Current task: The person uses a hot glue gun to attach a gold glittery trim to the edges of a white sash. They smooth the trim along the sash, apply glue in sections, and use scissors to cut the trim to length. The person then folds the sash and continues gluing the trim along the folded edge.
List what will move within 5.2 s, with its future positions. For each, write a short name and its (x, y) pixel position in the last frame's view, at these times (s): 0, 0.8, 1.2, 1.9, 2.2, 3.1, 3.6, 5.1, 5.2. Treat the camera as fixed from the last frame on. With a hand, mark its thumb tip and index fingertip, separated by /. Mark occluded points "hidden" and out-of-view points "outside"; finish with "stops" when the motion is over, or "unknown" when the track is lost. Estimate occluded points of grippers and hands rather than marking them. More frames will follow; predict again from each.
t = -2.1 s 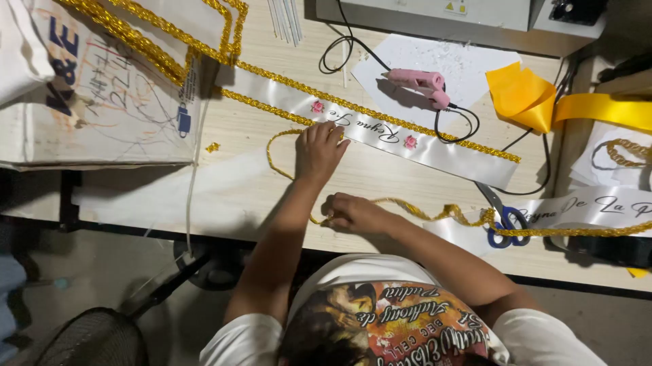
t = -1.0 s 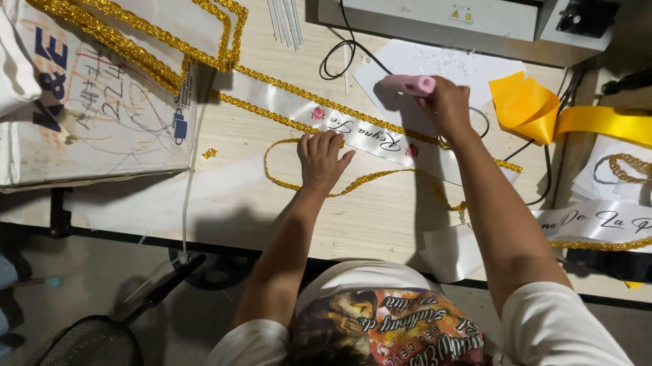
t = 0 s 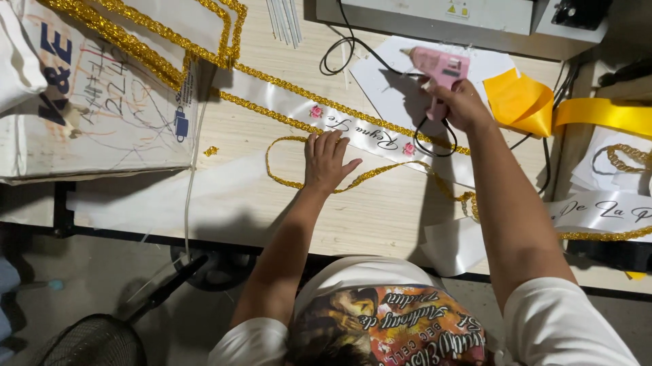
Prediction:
pink hot glue gun: (441, 69) (400, 149) (420, 122) (463, 70) (397, 116) (369, 134) (367, 131) (393, 145) (395, 146)
gold glittery trim strip: (361, 179) (348, 174) (355, 173) (357, 172) (354, 168) (350, 173) (351, 172) (357, 172) (358, 173)
left hand: (360, 160)/(345, 139) (337, 139)/(335, 133) stops
right hand: (432, 89)/(428, 80) (396, 164)/(392, 153) (420, 133)/(419, 129) (460, 82)/(451, 79) (401, 127)/(399, 130) (375, 144)/(379, 137) (373, 141)/(380, 137) (396, 154)/(401, 149) (398, 156)/(403, 152)

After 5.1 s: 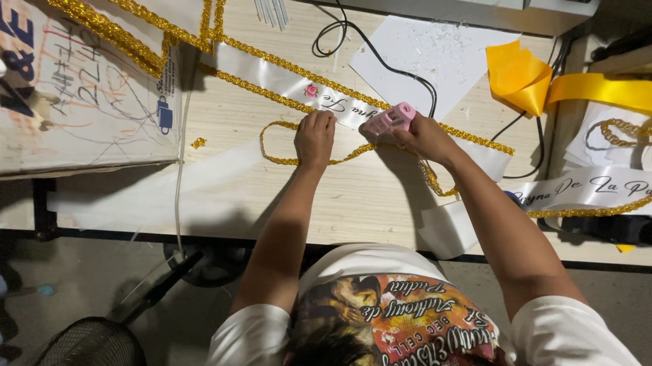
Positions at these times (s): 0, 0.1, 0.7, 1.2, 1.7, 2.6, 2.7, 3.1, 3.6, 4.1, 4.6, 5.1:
pink hot glue gun: (390, 120) (392, 121) (404, 127) (414, 131) (415, 142) (478, 50) stops
gold glittery trim strip: (354, 153) (355, 153) (359, 155) (361, 156) (364, 160) (372, 155) (370, 150) (366, 145) (346, 173) (341, 193) (363, 175) (375, 155)
left hand: (334, 118)/(330, 115) (335, 119)/(330, 115) (335, 119)/(330, 116) (335, 119)/(331, 116) (336, 120)/(330, 116) (356, 142)/(342, 121) (357, 145)/(343, 125) (355, 145)/(344, 127) (325, 138)/(314, 122) (300, 161)/(300, 155) (363, 196)/(360, 177) (339, 135)/(342, 124)
right hand: (393, 131)/(398, 127) (396, 133)/(400, 130) (407, 139)/(411, 138) (417, 143)/(421, 145) (419, 157)/(431, 147) (471, 67)/(480, 55) (470, 68)/(479, 54) (435, 123)/(449, 108) (358, 177)/(356, 170) (366, 160)/(362, 167) (360, 147)/(350, 158) (375, 159)/(373, 165)

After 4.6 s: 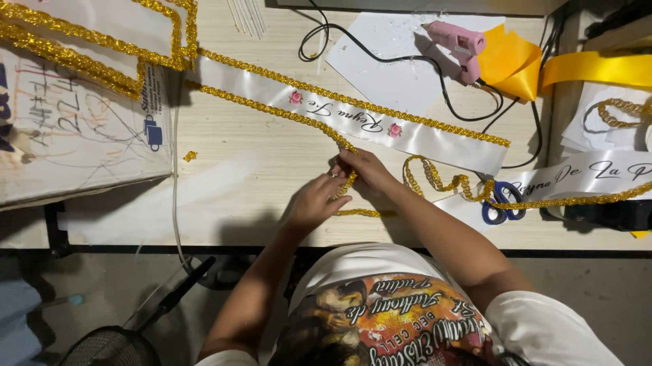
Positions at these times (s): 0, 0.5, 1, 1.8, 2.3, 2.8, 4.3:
gold glittery trim strip: (348, 178) (361, 155) (381, 144) (379, 142) (379, 141) (374, 139) (364, 135)
left hand: (348, 200)/(344, 181) (323, 139)/(325, 127) (321, 140)/(324, 128) (320, 142)/(328, 125) (321, 139)/(324, 125) (323, 139)/(338, 123) (324, 142)/(338, 125)
right hand: (344, 150)/(336, 160) (362, 159)/(361, 165) (390, 146)/(393, 152) (388, 143)/(394, 150) (386, 141)/(393, 144) (388, 143)/(394, 130) (365, 160)/(359, 137)

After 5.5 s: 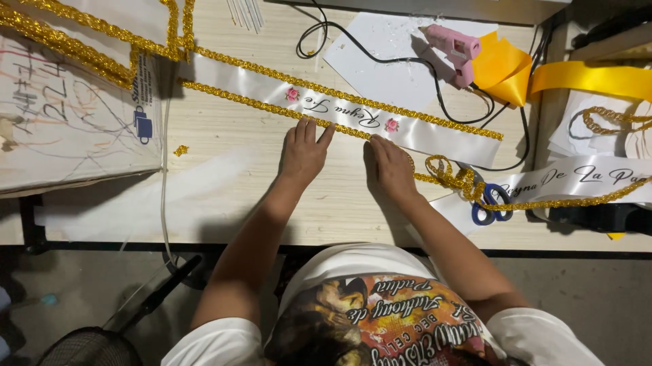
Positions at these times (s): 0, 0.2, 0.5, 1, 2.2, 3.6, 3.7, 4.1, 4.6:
gold glittery trim strip: (367, 136) (368, 137) (367, 137) (366, 134) (375, 138) (380, 146) (381, 144) (378, 160) (383, 181)
left hand: (321, 141)/(331, 123) (323, 144)/(330, 122) (324, 141)/(328, 124) (336, 147)/(338, 124) (340, 148)/(336, 122) (296, 126)/(293, 120) (320, 133)/(316, 131) (341, 135)/(348, 138) (332, 132)/(324, 123)
right hand: (380, 158)/(373, 138) (380, 161)/(374, 142) (375, 163)/(370, 141) (368, 155)/(362, 131) (391, 157)/(396, 139) (407, 164)/(409, 158) (400, 163)/(402, 155) (407, 169)/(409, 154) (455, 218)/(456, 206)

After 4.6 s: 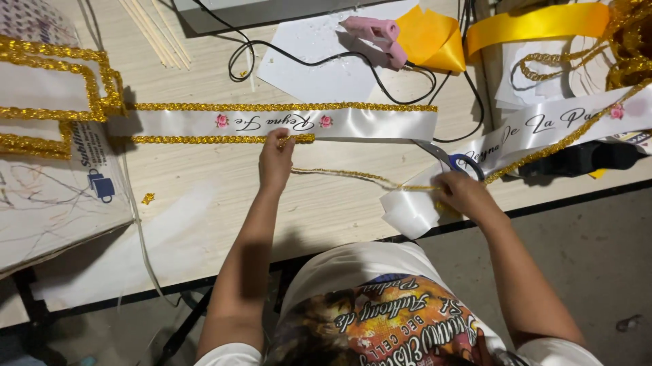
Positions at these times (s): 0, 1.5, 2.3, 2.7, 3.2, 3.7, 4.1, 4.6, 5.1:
pink hot glue gun: (376, 34) (364, 28) (357, 94) (338, 116) (331, 118) (339, 118) (349, 119) (365, 119) (378, 116)
gold glittery trim strip: (357, 175) (361, 155) (359, 150) (356, 152) (356, 151) (357, 151) (358, 150) (361, 151) (363, 151)
left hand: (293, 140)/(285, 133) (304, 148)/(302, 141) (312, 142)/(303, 136) stops
right hand: (437, 194)/(437, 182) (375, 47)/(384, 33) (371, 112)/(363, 96) (349, 125)/(355, 114) (342, 127)/(350, 115) (351, 128)/(359, 114) (361, 128)/(367, 114) (377, 127)/(384, 114) (389, 126)/(394, 113)

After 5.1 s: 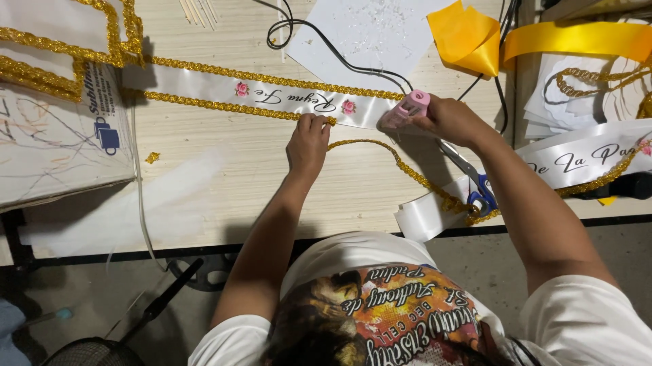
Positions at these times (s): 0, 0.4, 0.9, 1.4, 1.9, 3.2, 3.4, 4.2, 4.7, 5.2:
pink hot glue gun: (406, 110) (416, 111) (424, 122) (436, 21) (438, 14) (440, 20) stops
gold glittery trim strip: (383, 144) (383, 144) (384, 145) (383, 142) (389, 134) (380, 141) (390, 138) (392, 129) stops
left hand: (329, 127)/(324, 120) (330, 126)/(324, 119) (329, 127)/(323, 120) (319, 132)/(323, 123) (324, 133)/(323, 125) (327, 133)/(332, 118) (327, 135)/(334, 121) (323, 137)/(337, 119) (324, 135)/(336, 118) (342, 142)/(346, 120)
right hand: (414, 122)/(420, 110) (423, 123)/(429, 109) (431, 134)/(437, 120) (435, 38)/(442, 23) (436, 33)/(443, 20) (392, 148)/(390, 149) (407, 143)/(406, 143) (403, 129)/(412, 136) (403, 131)/(410, 127) (404, 136)/(401, 126)

